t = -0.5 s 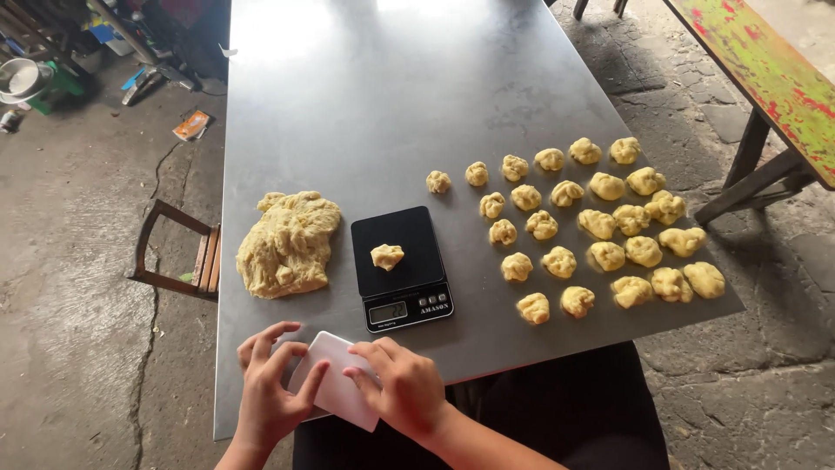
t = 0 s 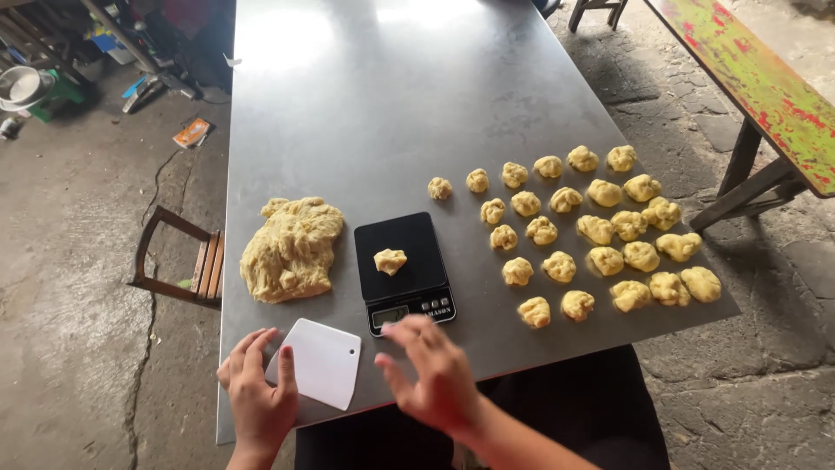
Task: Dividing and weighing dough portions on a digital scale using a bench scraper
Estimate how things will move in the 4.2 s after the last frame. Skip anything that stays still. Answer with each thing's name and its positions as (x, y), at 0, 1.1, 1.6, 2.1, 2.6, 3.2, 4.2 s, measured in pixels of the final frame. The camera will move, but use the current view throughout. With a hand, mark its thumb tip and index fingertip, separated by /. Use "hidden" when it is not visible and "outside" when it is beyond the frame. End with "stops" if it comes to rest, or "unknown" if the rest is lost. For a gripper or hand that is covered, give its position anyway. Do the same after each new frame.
small yellow dough portion: (390, 261) (385, 258) (408, 247) (463, 248) (454, 214) (448, 215) (441, 213)
left hand: (285, 350)/(276, 334) (282, 360)/(265, 347) stops
right hand: (381, 357)/(385, 330) (374, 266)/(394, 265) (403, 248)/(409, 240) (467, 250)/(460, 231) (454, 219)/(452, 204) (450, 222)/(447, 199) (433, 287)/(437, 267)

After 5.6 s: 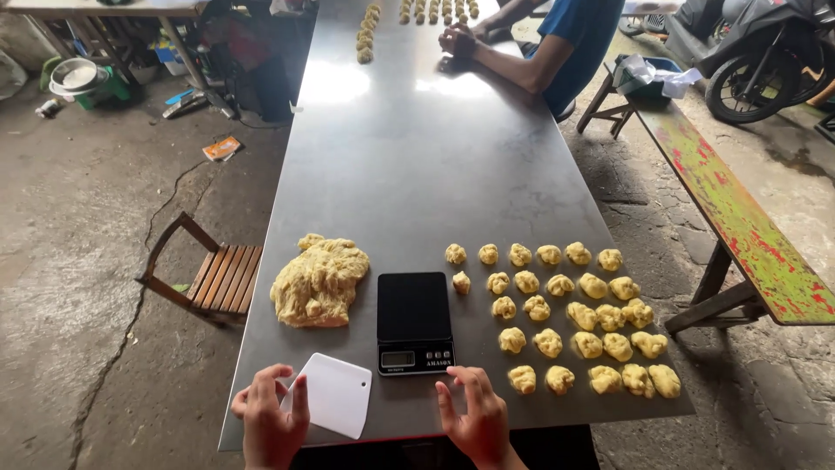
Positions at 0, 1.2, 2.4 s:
white plastic bench scraper: (331, 393) (342, 404) (390, 399)
left hand: (302, 380)/(290, 373) (311, 332)/(283, 298) (294, 329)/(292, 317)
right hand: (442, 387)/(450, 374) (372, 429)/(369, 413) (404, 410)/(412, 367)

